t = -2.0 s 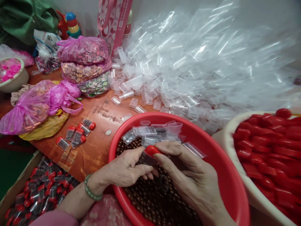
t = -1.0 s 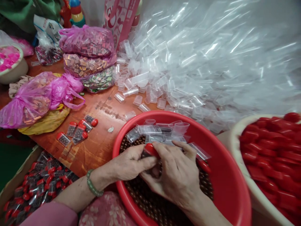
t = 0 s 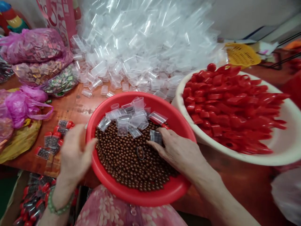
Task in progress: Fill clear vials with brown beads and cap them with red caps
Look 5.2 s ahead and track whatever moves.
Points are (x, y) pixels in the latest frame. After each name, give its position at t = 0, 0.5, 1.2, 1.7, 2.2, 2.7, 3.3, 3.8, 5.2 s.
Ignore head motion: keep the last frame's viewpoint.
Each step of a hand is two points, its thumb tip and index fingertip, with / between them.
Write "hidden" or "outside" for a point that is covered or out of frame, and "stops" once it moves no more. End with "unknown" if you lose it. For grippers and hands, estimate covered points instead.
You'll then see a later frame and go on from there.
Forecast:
bead-filled vial with red cap: (85, 135) (75, 136) stops
clear plastic vial: (141, 153) (140, 154) (139, 157) (135, 155) (123, 153) (122, 151) (121, 153) (115, 146) (117, 146)
red flip cap: (164, 126) (164, 126) (164, 126) (164, 126) (164, 126) (164, 126) (164, 126) (164, 126) (159, 136)
left hand: (93, 138)/(85, 124) (140, 156)/(142, 153) (167, 175)/(147, 151) (144, 168)/(138, 155) (133, 162)/(125, 147) (129, 160)/(126, 146) (125, 157)/(125, 145) (120, 149)/(118, 138) (123, 153)/(120, 137)
right hand: (150, 139)/(158, 136) (158, 146)/(158, 139) (145, 165)/(140, 153) (149, 165)/(141, 148) (140, 157)/(131, 144) (135, 155)/(124, 145) (130, 151)/(124, 150) (136, 155)/(135, 160) (165, 142)/(163, 138)

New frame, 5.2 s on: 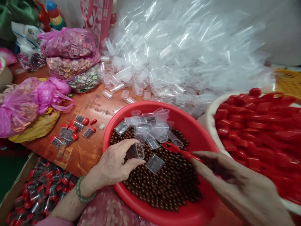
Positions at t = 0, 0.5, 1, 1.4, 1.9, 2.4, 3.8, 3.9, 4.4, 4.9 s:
clear plastic vial: (135, 151) (134, 149) (134, 142) (133, 140) (139, 145) (134, 146) (132, 142) (132, 142) (131, 143) (121, 148)
red flip cap: (183, 153) (157, 157) (144, 153) (172, 141) (152, 134) (144, 133) (136, 135) (135, 135) (134, 135) hidden
left hand: (143, 160)/(141, 143) (145, 160)/(141, 147) (150, 150)/(139, 142) (142, 145)/(144, 139) (138, 144)/(152, 146) (132, 141)/(150, 146) (139, 137)/(142, 147) (139, 138)/(143, 146) (134, 141)/(142, 150) (122, 125)/(134, 143)
right hand: (191, 160)/(188, 155) (165, 154)/(163, 150) (146, 156)/(145, 152) (166, 145)/(167, 136) (153, 137)/(150, 129) (144, 135)/(140, 128) (127, 153)/(134, 130) (128, 149)/(132, 128) (126, 150)/(128, 128) (112, 150)/(110, 126)

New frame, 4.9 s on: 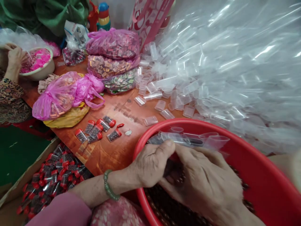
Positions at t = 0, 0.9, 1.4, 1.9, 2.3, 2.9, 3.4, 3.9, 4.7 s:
bead-filled vial with red cap: (114, 135) (117, 132) (144, 150) (184, 171) (211, 189) outside outside (236, 207) (250, 211)
left hand: (174, 140)/(186, 166) (118, 134)/(118, 127) (151, 163)/(148, 139) (199, 185)/(180, 148) (221, 206)/(202, 174) outside outside (293, 222)/(242, 217) (252, 182)/(251, 223)
right hand: (153, 164)/(164, 138) (157, 158)/(151, 147) (158, 169)/(163, 134) (178, 182)/(185, 159) (220, 185)/(220, 172) (217, 222)/(240, 195) (210, 221)/(241, 194) (211, 212)/(236, 184) (206, 210)/(237, 179)

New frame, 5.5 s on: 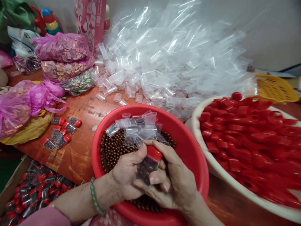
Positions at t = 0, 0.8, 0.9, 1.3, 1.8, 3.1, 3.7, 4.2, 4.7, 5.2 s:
bead-filled vial with red cap: (149, 164) (140, 153) (141, 154) (137, 154) (141, 158) hidden (80, 133) stops
clear plastic vial: (142, 165) (142, 165) (142, 165) (142, 165) (142, 165) (142, 165) (141, 169) (154, 162) (132, 161) (127, 160)
left hand: (142, 141)/(158, 172) (145, 153)/(150, 162) (146, 154)/(150, 163) (142, 155)/(144, 164) (149, 153)/(149, 167) (74, 131)/(68, 119) (124, 157)/(124, 153) (123, 162)/(123, 159) (119, 163)/(124, 159) (122, 159)/(120, 162)
right hand: (135, 176)/(147, 141) (135, 162)/(141, 135) (134, 164)/(140, 137) (133, 167)/(137, 140) (135, 168)/(143, 141) (156, 147)/(153, 144) (142, 172)/(141, 165) (166, 164)/(158, 169) (137, 163)/(135, 165) (128, 161)/(126, 166)

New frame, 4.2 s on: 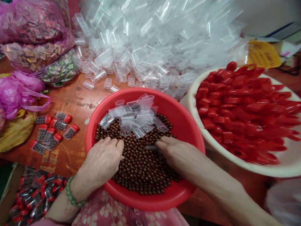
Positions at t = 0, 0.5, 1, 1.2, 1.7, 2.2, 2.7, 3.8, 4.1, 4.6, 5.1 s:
clear plastic vial: (151, 148) (130, 151) (125, 152) (127, 155) (132, 163) (138, 172) (137, 168) (119, 143) (118, 143) (142, 126) (241, 75)
clear plastic vial: (160, 124) (160, 124) (160, 124) (160, 124) (160, 124) (160, 124) (160, 124) (146, 125) (140, 151) stops
left hand: (121, 155)/(120, 151) (117, 156)/(121, 151) (119, 153)/(118, 156) (111, 154)/(114, 158) (115, 150)/(125, 144) (132, 181)/(131, 165) (134, 173)/(130, 162) (119, 147)/(126, 138) (121, 145)/(124, 138) (153, 132)/(155, 128) (263, 75)/(257, 75)
right hand: (163, 148)/(156, 153) (135, 152)/(134, 155) (126, 153)/(125, 157) (126, 158)/(123, 158) (141, 161)/(126, 150) (139, 156)/(137, 160) (135, 158)/(135, 159) (146, 128)/(141, 124) (185, 118)/(175, 116) (210, 110)/(228, 90) (208, 122)/(296, 86)

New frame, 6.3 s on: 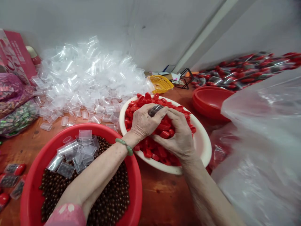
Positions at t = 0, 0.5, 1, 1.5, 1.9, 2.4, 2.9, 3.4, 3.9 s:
clear plastic vial: (155, 110) (126, 112) (93, 141) (79, 142) (76, 148) (59, 171) (47, 202) (39, 212) (60, 223)
handful of red caps: (162, 127) (134, 137) (93, 169) (87, 165) stops
red flip cap: hidden hidden hidden (127, 132) (120, 151) (85, 179) (88, 172) (87, 186) (71, 207)
left hand: (167, 108)/(162, 113) (140, 111)/(132, 122) (103, 140)/(103, 143) (89, 143)/(94, 145) (85, 148)/(88, 152) (61, 175)/(72, 167) (50, 212)/(64, 193) outside/(58, 193) outside/(78, 213)
right hand: (151, 131)/(160, 110) (127, 141)/(132, 112) (97, 174)/(95, 146) (120, 133)/(122, 130) (108, 145)/(108, 143) (90, 187)/(85, 183) (83, 179)/(87, 162) (82, 191)/(84, 171) (75, 214)/(65, 192)

